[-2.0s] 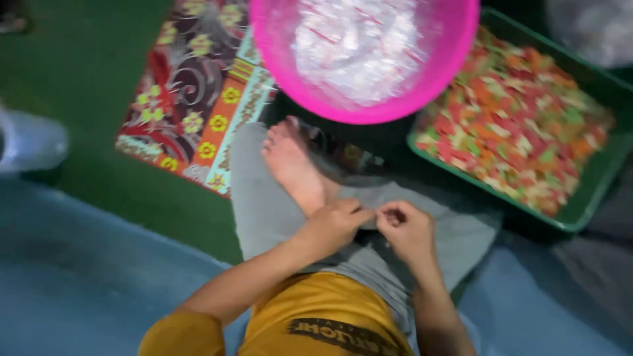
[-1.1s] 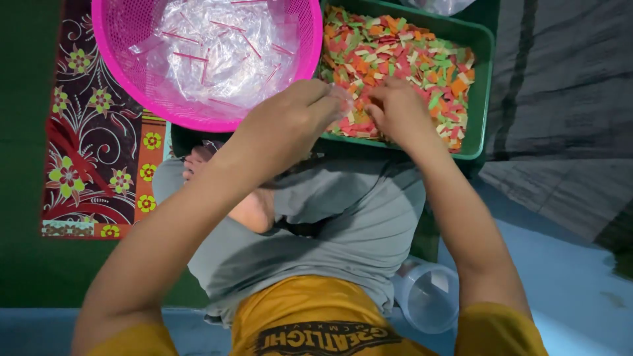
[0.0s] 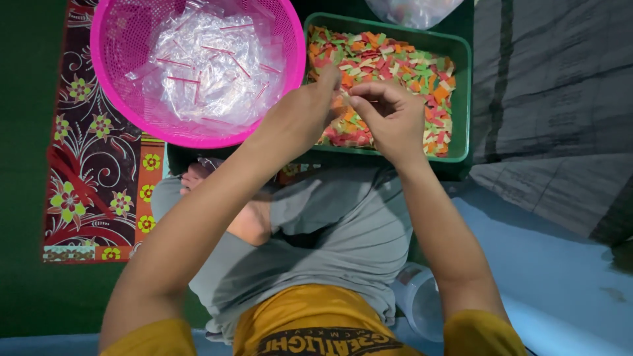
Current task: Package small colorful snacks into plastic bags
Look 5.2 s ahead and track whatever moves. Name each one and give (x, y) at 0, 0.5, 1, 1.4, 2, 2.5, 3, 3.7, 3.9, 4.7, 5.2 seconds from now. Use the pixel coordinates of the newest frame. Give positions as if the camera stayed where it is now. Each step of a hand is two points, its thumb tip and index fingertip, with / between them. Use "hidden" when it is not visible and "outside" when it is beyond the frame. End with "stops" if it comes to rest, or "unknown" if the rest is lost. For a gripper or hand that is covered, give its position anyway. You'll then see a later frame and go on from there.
small clear zip bag: (336, 107) (336, 111) (339, 117) (337, 133) (422, 115) hidden hidden hidden hidden hidden hidden
small clear zip bag: hidden hidden hidden hidden hidden hidden (304, 173) (304, 198) (297, 205) (299, 199) (311, 148)
left hand: (341, 110)/(332, 94) (331, 117)/(330, 98) (338, 120)/(341, 84) (328, 136)/(331, 131) (247, 87)/(228, 66) (221, 75)/(219, 73) (290, 173)/(289, 174) (293, 199)/(295, 195) (293, 202)/(291, 198) (298, 224)/(301, 213) (311, 161)/(314, 150)
right hand: (352, 97)/(352, 91) (344, 107)/(345, 102) (344, 117)/(345, 109) (338, 135)/(341, 127) (437, 118)/(436, 109) outside (316, 179)/(315, 161) (314, 189)/(314, 181) (298, 201)/(310, 195) (306, 205)/(310, 209) (369, 107)/(378, 100)

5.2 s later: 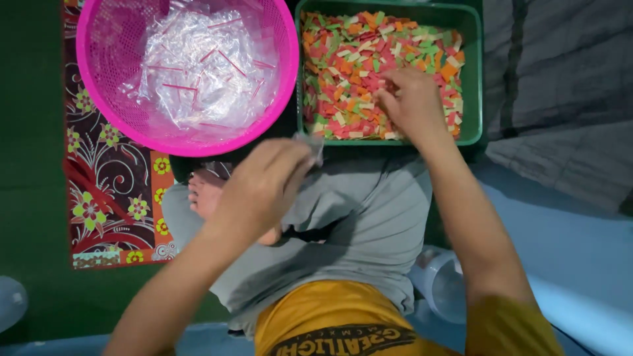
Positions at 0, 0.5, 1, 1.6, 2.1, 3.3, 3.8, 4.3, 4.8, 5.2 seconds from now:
small clear zip bag: (310, 150) (321, 107) (342, 97) (342, 98) (346, 103) (428, 100) hidden hidden hidden hidden
small clear zip bag: hidden hidden hidden hidden hidden hidden hidden (197, 54) (304, 200) (297, 191)
pinch of colorful snack pieces: hidden (375, 80) (372, 78) (355, 81) hidden hidden hidden hidden hidden hidden
left hand: (312, 163)/(313, 152) (321, 124)/(317, 120) (338, 112)/(335, 85) (340, 113)/(336, 86) (346, 109)/(341, 102) (278, 84)/(269, 60) (215, 78)/(222, 75) (191, 41)/(191, 27) (300, 202)/(303, 196) (302, 213)/(300, 211)
right hand: (371, 96)/(380, 88) (378, 88)/(377, 78) (372, 80)/(376, 69) (354, 86)/(360, 74) (341, 117)/(355, 86) (442, 95)/(448, 98) outside (344, 149)/(345, 143) (305, 195)/(305, 195) (297, 212)/(305, 202)

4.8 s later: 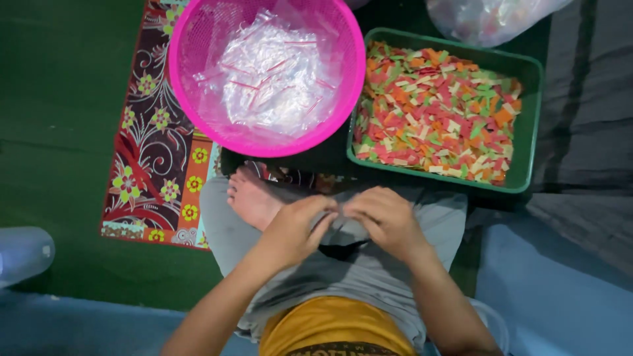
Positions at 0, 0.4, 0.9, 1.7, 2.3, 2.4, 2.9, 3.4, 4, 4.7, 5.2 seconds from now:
small clear zip bag: (341, 216) (333, 205) (333, 213) (359, 167) (387, 132) (390, 130) (396, 129) (394, 127) (393, 134) (393, 154) (549, 130)
pinch of colorful snack pieces: hidden hidden hidden hidden (429, 114) (430, 112) (414, 111) (406, 116) hidden hidden hidden
left hand: (336, 217)/(340, 211) (333, 227)/(332, 225) (328, 232)/(329, 224) (357, 174)/(357, 164) (378, 140)/(381, 134) (381, 138)/(387, 121) (388, 140)/(394, 112) (384, 142)/(390, 111) (390, 138)/(392, 104) (382, 151)/(388, 151) (243, 107)/(237, 106)
right hand: (345, 211)/(344, 211) (330, 226)/(339, 218) (338, 217)/(338, 217) (398, 144)/(410, 120) (427, 123)/(430, 118) (430, 121)/(433, 116) (412, 117)/(420, 108) (405, 123)/(415, 113) (391, 141)/(403, 123) (395, 154)/(398, 153) (578, 143)/(588, 146)

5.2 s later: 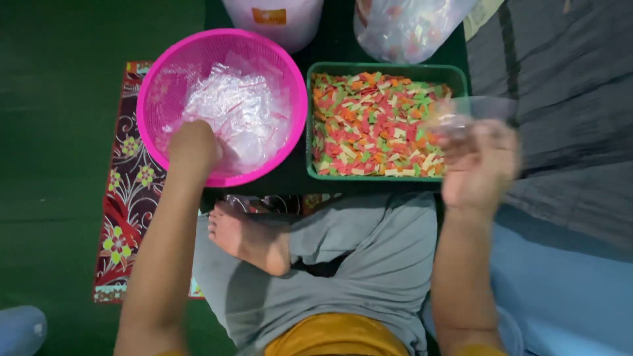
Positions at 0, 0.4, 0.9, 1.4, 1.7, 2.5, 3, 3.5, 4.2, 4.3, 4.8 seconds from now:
small clear zip bag: hidden hidden (236, 134) (299, 221) (306, 228) (308, 226) (328, 235) (316, 149) (336, 145) stops
left hand: (211, 148)/(206, 148) (221, 136)/(213, 148) (236, 131)/(233, 124) (303, 227)/(301, 207) (301, 230)/(299, 226) (305, 242)/(309, 235) (320, 252)/(322, 239) (307, 155)/(311, 153) (330, 152)/(326, 139) stops

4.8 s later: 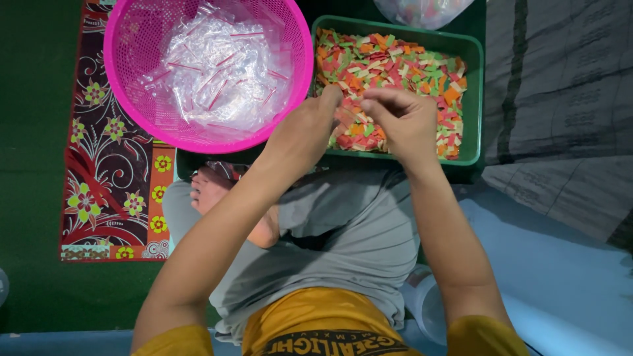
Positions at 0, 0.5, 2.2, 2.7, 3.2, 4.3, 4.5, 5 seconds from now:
small clear zip bag: (343, 115) (347, 128) hidden hidden hidden hidden hidden hidden
small clear zip bag: hidden hidden hidden (216, 108) (278, 139) (315, 212) (327, 225) (346, 129)
left hand: (337, 124)/(334, 106) (337, 129)/(333, 129) (222, 106)/(213, 100) (213, 105)/(208, 93) (268, 149)/(271, 143) (309, 225)/(317, 214) (315, 237)/(317, 232) (336, 131)/(334, 132)
right hand: (359, 102)/(363, 90) (354, 131)/(351, 122) unknown

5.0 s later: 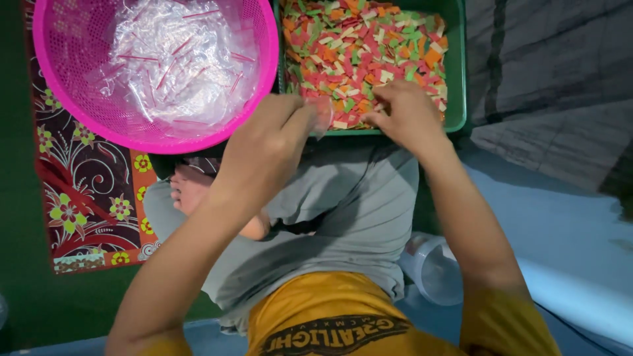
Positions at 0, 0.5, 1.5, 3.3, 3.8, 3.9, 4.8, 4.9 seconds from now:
small clear zip bag: (318, 115) (322, 98) (336, 112) hidden hidden hidden hidden hidden
small clear zip bag: hidden hidden hidden hidden hidden (199, 91) (276, 189) (272, 193)
left hand: (308, 119)/(306, 120) (315, 99)/(313, 100) (327, 111)/(324, 111) (182, 94)/(185, 89) (186, 95)/(192, 98) (195, 98)/(190, 96) (266, 196)/(251, 176) (279, 200)/(260, 174)
right hand: (364, 115)/(373, 93) (374, 96)/(374, 86) (344, 117)/(345, 107) unknown

